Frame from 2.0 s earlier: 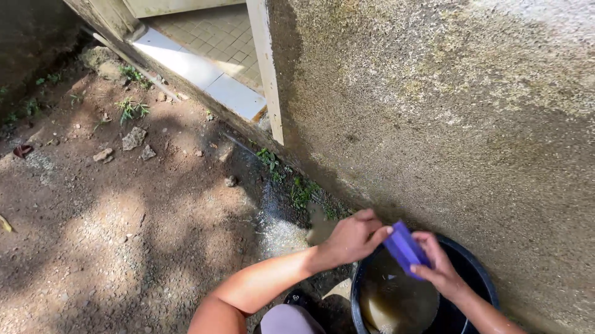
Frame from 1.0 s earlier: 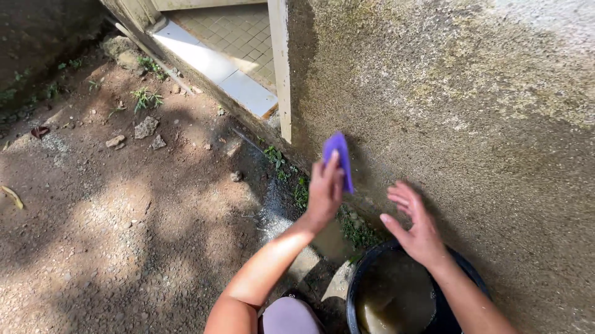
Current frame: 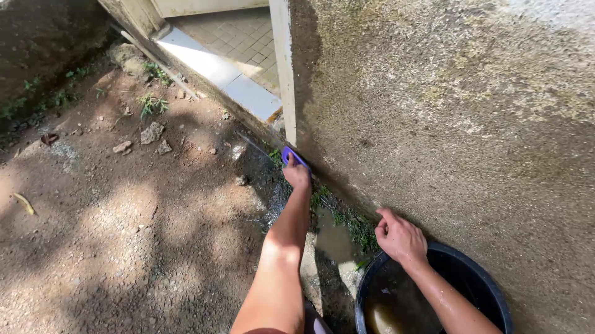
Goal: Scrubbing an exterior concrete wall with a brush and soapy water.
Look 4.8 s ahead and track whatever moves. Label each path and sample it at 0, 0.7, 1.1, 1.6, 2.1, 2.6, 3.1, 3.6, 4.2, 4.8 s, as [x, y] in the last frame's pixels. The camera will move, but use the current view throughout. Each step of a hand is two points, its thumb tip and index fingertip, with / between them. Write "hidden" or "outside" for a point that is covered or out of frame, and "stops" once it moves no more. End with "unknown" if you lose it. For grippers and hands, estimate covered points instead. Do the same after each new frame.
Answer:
purple scrub brush: [295, 159] [299, 145] [305, 146] [358, 196] [365, 172] [375, 132] [331, 173] [338, 180] [423, 292] [403, 121]
left hand: [290, 159]/[281, 145] [310, 155]/[295, 137] [312, 154]/[294, 135] [359, 214]/[360, 206] [409, 290]/[408, 286] [397, 170]/[390, 140] [340, 176]/[327, 167] [349, 181]/[339, 173] [415, 303]/[439, 308] [409, 156]/[415, 129]
right hand: [379, 230]/[379, 211] [384, 229]/[379, 213] [391, 233]/[384, 217] [409, 282]/[408, 270] [434, 270]/[433, 273] [409, 237]/[403, 225] [405, 242]/[395, 227] [406, 238]/[395, 226] [410, 235]/[389, 223] [405, 234]/[391, 214]

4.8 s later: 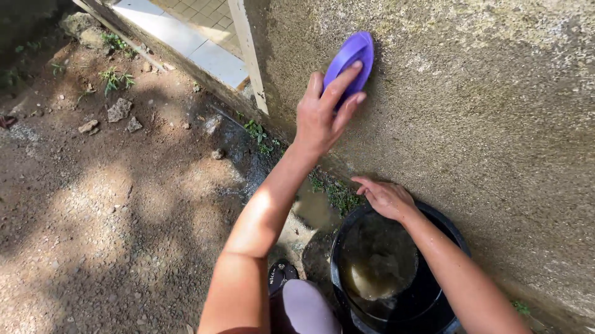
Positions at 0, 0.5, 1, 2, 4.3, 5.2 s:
purple scrub brush: [349, 71] [297, 82] [265, 63] [299, 145] hidden [231, 16]
left hand: [358, 107]/[359, 77] [302, 96]/[294, 82] [267, 71]/[261, 61] [295, 154]/[298, 148] unknown
right hand: [368, 192]/[354, 176] [369, 191]/[354, 176] [371, 189]/[355, 176] [373, 187]/[357, 177] [342, 175]/[328, 158] [326, 162]/[312, 140]

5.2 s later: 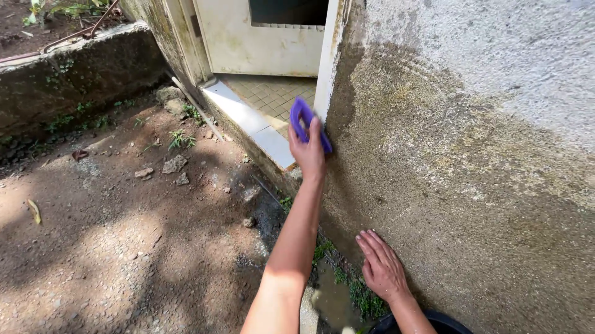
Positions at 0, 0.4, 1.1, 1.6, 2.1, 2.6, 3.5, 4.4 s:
purple scrub brush: [310, 125] [306, 153] [298, 194] [308, 212] [341, 243] outside [370, 250] [318, 190]
left hand: [314, 123]/[299, 118] [309, 152]/[303, 151] [297, 186]/[297, 189] [305, 203]/[306, 206] [334, 235]/[338, 242] outside/[425, 324] [372, 254]/[375, 252] [326, 190]/[318, 189]
right hand: [366, 258]/[357, 235] [366, 260]/[358, 235] [368, 257]/[356, 249] [368, 258]/[357, 255] [377, 258]/[365, 251] outside/[427, 317] [431, 282]/[423, 267] [392, 264]/[395, 245]

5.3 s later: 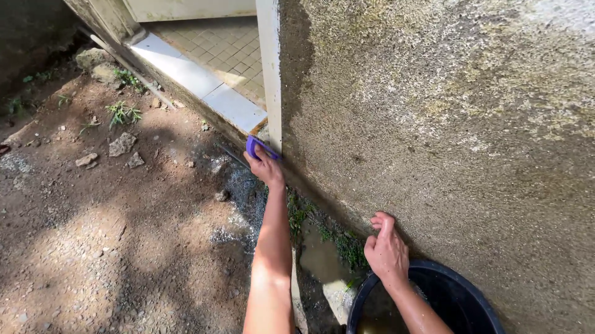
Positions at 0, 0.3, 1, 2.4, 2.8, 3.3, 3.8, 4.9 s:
purple scrub brush: [261, 149] [289, 185] [290, 185] [398, 333] [424, 326] [349, 216] [321, 190] [341, 243]
left hand: [255, 151]/[258, 152] [274, 174]/[276, 179] [292, 182]/[292, 182] outside [404, 330]/[416, 324] [351, 218]/[351, 213] [319, 200]/[313, 193] [342, 232]/[340, 235]
right hand: [376, 237]/[381, 215] [377, 236]/[379, 215] [381, 238]/[382, 214] [414, 271]/[405, 256] [418, 273]/[404, 259] [408, 273]/[401, 257] [408, 270]/[401, 254] [421, 295]/[418, 276]

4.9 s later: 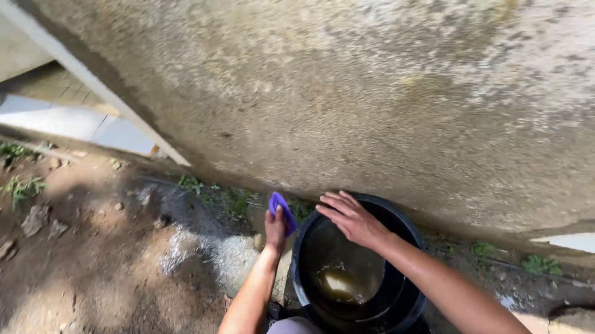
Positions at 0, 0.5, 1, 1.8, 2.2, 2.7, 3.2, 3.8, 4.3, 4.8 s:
purple scrub brush: [283, 213] [307, 223] [348, 250] [431, 313] [355, 198] [294, 196] [270, 193] [291, 194] [416, 314] [441, 304]
black plastic bucket: [359, 263] [366, 272] [416, 304] [433, 304] [433, 304] [422, 292] [419, 290] [423, 297] [430, 319] [431, 311]
left hand: [278, 204]/[280, 208] [321, 234]/[305, 223] [363, 260]/[343, 242] [419, 306]/[427, 308] [341, 210]/[358, 200] [292, 207]/[305, 198] [279, 200]/[290, 196] [289, 206]/[296, 197] [414, 306]/[424, 311] [423, 302]/[432, 302]
right hand: [333, 222]/[324, 208] [418, 243]/[428, 227] [464, 269]/[466, 247] [419, 238]/[413, 228] [380, 242]/[382, 226] [369, 253]/[368, 231] [368, 253]/[370, 236] [373, 255]/[374, 240] [431, 254]/[423, 241] [452, 260]/[445, 245]

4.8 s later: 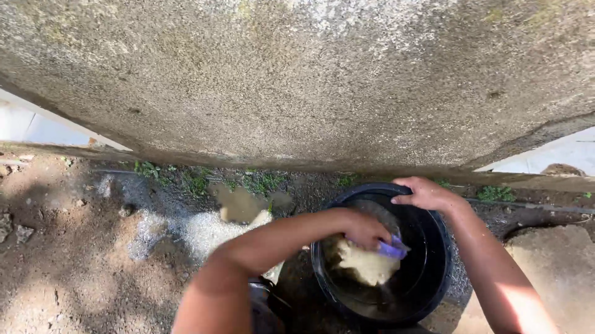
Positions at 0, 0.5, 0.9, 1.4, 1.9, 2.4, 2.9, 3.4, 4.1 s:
purple scrub brush: [391, 246] [336, 172] [341, 178] [313, 179] [297, 191] [353, 228] [358, 252] [374, 158] [375, 174]
black plastic bucket: [381, 254] [391, 261] [390, 256] [385, 256] [381, 253] [381, 253] [386, 257] [369, 252] [368, 255]
left hand: [374, 247]/[384, 246] [325, 184]/[343, 172] [338, 193]/[343, 185] [315, 189]/[322, 189] [286, 199]/[297, 195] [374, 214]/[374, 210] [403, 186]/[380, 180] [361, 182]/[344, 184] [362, 186]/[347, 185]
right hand: [392, 204]/[388, 190] [366, 207]/[365, 199] [366, 206]/[362, 199] [363, 204]/[360, 197] [332, 225]/[332, 191] [354, 240]/[360, 231] [367, 246]/[361, 239] [380, 188]/[375, 170] [388, 187]/[375, 176]

